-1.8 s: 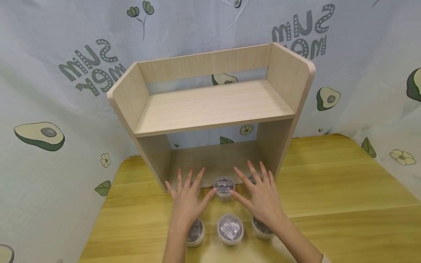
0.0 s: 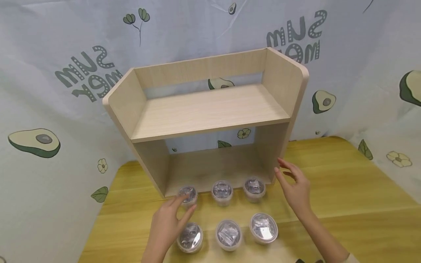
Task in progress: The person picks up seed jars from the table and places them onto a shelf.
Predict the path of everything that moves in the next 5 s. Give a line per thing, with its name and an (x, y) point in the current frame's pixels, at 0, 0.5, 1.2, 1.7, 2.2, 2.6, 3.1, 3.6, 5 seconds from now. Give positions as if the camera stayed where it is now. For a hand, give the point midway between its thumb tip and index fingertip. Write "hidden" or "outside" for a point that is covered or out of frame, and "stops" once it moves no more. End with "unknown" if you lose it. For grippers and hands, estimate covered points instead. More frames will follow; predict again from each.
clear lidded seed jar with yellow label: (190, 238) (190, 238) (190, 238) (192, 237) (192, 237) (191, 236) (191, 231) (192, 218) (175, 186)
left hand: (200, 203) (206, 215) (210, 233) (209, 237) (208, 238) (208, 237) (208, 232) (208, 220) (191, 188)
right hand: (285, 166) (291, 163) (286, 156) stops

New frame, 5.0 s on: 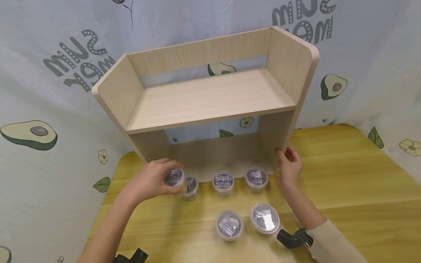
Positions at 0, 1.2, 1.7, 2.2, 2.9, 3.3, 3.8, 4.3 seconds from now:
clear lidded seed jar with yellow label: (174, 179) (171, 164) (174, 153) (169, 139) (156, 107) (157, 102) stops
left hand: (190, 181) (188, 164) (193, 155) (187, 138) (175, 103) (175, 95) stops

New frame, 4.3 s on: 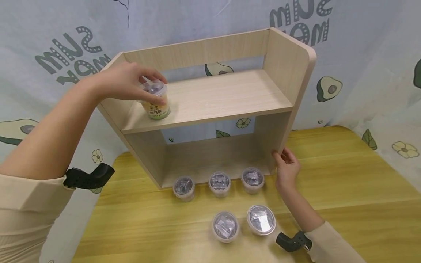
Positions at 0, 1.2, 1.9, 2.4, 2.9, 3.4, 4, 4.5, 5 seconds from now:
left hand: (172, 93) (181, 86) (197, 115) (210, 134) (221, 157) (235, 182) (249, 223) (247, 232) (246, 235)

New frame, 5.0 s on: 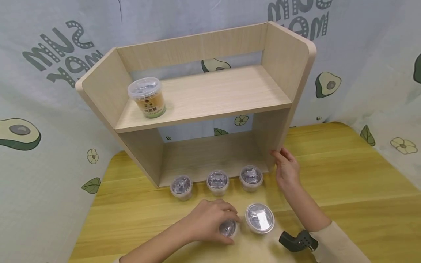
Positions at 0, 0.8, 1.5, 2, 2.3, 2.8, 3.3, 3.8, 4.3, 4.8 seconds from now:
clear lidded seed jar with yellow label: (225, 228) (225, 228) (226, 228) (225, 228) (225, 228) (225, 228) (225, 228) (226, 227) (225, 224) (224, 218)
left hand: (245, 235) (244, 236) (243, 235) (242, 234) (241, 234) (240, 233) (240, 234) (241, 232) (240, 229) (240, 224)

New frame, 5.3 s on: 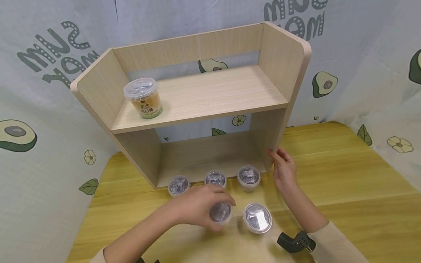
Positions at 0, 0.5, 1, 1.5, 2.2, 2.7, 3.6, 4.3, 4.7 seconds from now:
clear lidded seed jar with yellow label: (219, 213) (213, 205) (213, 200) (213, 193) (212, 182) (212, 177) (214, 155) (204, 108) (202, 100)
left hand: (236, 219) (231, 212) (229, 208) (229, 201) (228, 189) (228, 183) (232, 160) (220, 107) (219, 97)

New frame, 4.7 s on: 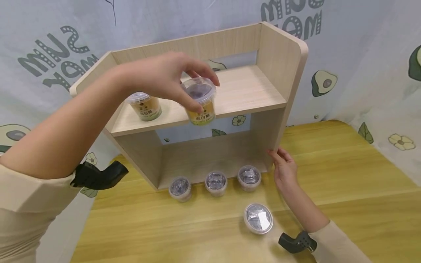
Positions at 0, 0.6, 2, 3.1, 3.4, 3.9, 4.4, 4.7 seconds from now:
clear lidded seed jar with yellow label: (199, 101) (196, 89) (195, 92) stops
left hand: (216, 98) (213, 84) (215, 83) (208, 72) (205, 78) (204, 103) (207, 135) (208, 146)

